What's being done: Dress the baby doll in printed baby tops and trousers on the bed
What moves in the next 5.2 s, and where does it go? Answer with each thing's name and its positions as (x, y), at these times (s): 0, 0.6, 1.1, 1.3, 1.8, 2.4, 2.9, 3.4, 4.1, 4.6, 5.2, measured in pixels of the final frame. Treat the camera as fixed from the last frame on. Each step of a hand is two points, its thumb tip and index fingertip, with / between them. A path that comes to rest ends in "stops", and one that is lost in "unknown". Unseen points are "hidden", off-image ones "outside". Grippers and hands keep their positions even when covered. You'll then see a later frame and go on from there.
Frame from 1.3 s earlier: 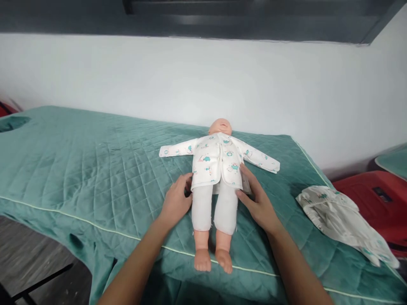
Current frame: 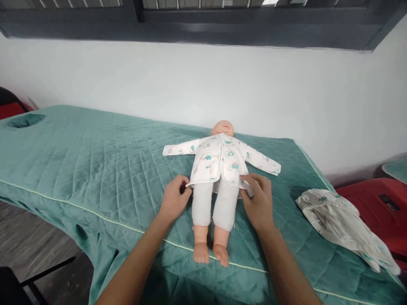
baby doll: (218, 180) (218, 180) (224, 165) (223, 164) (223, 159) stops
printed baby top: (219, 159) (221, 162) (226, 152) (225, 151) (225, 153) (225, 144) (225, 143) (237, 138) (244, 146) (245, 145) (254, 160)
left hand: (187, 188)/(189, 187) (192, 173)/(194, 170) (213, 139)/(220, 142) (207, 137)/(214, 139) (175, 137)/(171, 134) (221, 171)/(227, 153) (225, 166)/(221, 160) (199, 137)/(197, 140) (209, 145)/(206, 139) (198, 141)/(197, 144) (186, 152)/(186, 148)

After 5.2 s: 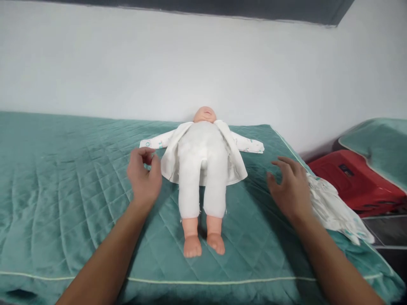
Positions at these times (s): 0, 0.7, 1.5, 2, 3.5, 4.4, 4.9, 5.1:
printed baby trousers: (331, 208) (244, 180) (205, 228) (197, 233) (202, 238) (201, 225) (201, 232) (201, 231)
left hand: (154, 158)/(153, 152) (279, 255)/(274, 231) unknown
right hand: (269, 172)/(269, 162) (272, 192)/(266, 192) (236, 243)/(222, 221) (213, 248)/(206, 223) (223, 262)/(201, 225) (243, 218)/(219, 199) (228, 232)/(212, 206) (231, 229)/(214, 208)

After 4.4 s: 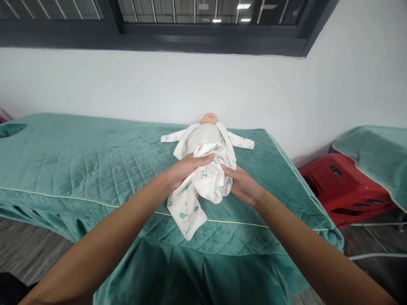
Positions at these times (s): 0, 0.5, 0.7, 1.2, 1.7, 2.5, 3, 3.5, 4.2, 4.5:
printed baby trousers: (201, 184) (200, 188) (200, 189) (201, 206) (200, 209) (197, 206) (202, 198) (201, 183) (195, 178) (194, 176)
left hand: (215, 156)/(219, 162) (219, 168)/(216, 176) (213, 177)/(214, 176) (210, 185)/(211, 186) (208, 192)/(211, 193) (210, 188)/(211, 188) (212, 188)/(218, 177) (210, 164)/(214, 159) (199, 158)/(201, 155) (194, 153)/(196, 153)
right hand: (220, 164)/(211, 161) (212, 170)/(207, 164) (215, 172)/(208, 167) (212, 192)/(207, 190) (212, 196)/(208, 194) (216, 193)/(212, 187) (219, 185)/(221, 179) unknown

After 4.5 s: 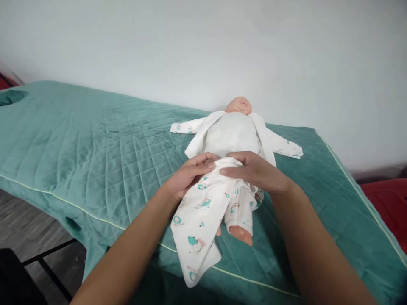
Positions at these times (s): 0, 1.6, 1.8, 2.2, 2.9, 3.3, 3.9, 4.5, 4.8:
printed baby trousers: (213, 206) (214, 199) (221, 195) (219, 202) (232, 236) (216, 232) (217, 229) (219, 221) (217, 209)
right hand: (221, 171)/(223, 170) (213, 181)/(210, 174) (224, 172)/(222, 166) (213, 178)/(217, 175) (221, 199)/(220, 197) (215, 203)/(222, 201) (211, 205)/(220, 202) (214, 208)/(214, 198) (216, 200)/(208, 190)

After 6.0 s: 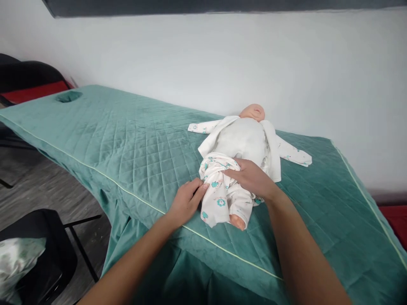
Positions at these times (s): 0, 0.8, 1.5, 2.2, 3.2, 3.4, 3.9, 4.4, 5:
printed baby top: (273, 150) (273, 150) (273, 149) (273, 147) (277, 154) (278, 155) (273, 133) stops
left hand: (207, 185)/(201, 196) (207, 162)/(203, 169) (209, 133)/(207, 134) (208, 127)/(203, 131) (226, 154)/(224, 153) (224, 157)/(224, 159) (216, 173)/(221, 174) (217, 182)/(222, 186) (215, 183)/(213, 181)
right hand: (223, 169)/(219, 167) (225, 160)/(225, 164) (235, 154)/(231, 161) (238, 154)/(236, 160) (283, 152)/(288, 156) (292, 160)/(296, 163) (242, 156)/(243, 162) (224, 191)/(234, 185) (233, 181)/(243, 177)

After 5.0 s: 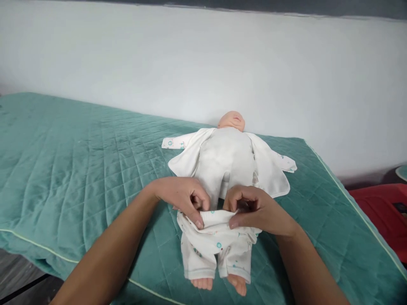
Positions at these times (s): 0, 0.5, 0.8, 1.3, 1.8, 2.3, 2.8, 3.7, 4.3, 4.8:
baby doll: (225, 167) (225, 167) (225, 167) (225, 167) (225, 167) (225, 167) (225, 167) (225, 167) (228, 154) (227, 148)
printed baby trousers: (216, 238) (222, 217) (220, 214) (217, 213) (217, 215) (221, 208) (220, 208) (221, 210) (219, 211) (224, 212)
left hand: (203, 230)/(200, 221) (206, 175)/(199, 177) (205, 166)/(199, 170) (202, 166)/(195, 171) (211, 166)/(203, 172) (198, 155)/(190, 163) (203, 161)/(197, 168) (198, 162)/(200, 161) (199, 169)/(205, 169) (203, 164)/(207, 162)
right hand: (227, 227)/(237, 213) (246, 181)/(245, 176) (249, 172)/(253, 174) (244, 178)/(250, 177) (237, 177)/(245, 180) (256, 169)/(260, 169) (252, 167)/(259, 165) (250, 181)/(252, 174) (243, 179)/(242, 169) (250, 172)/(250, 169)

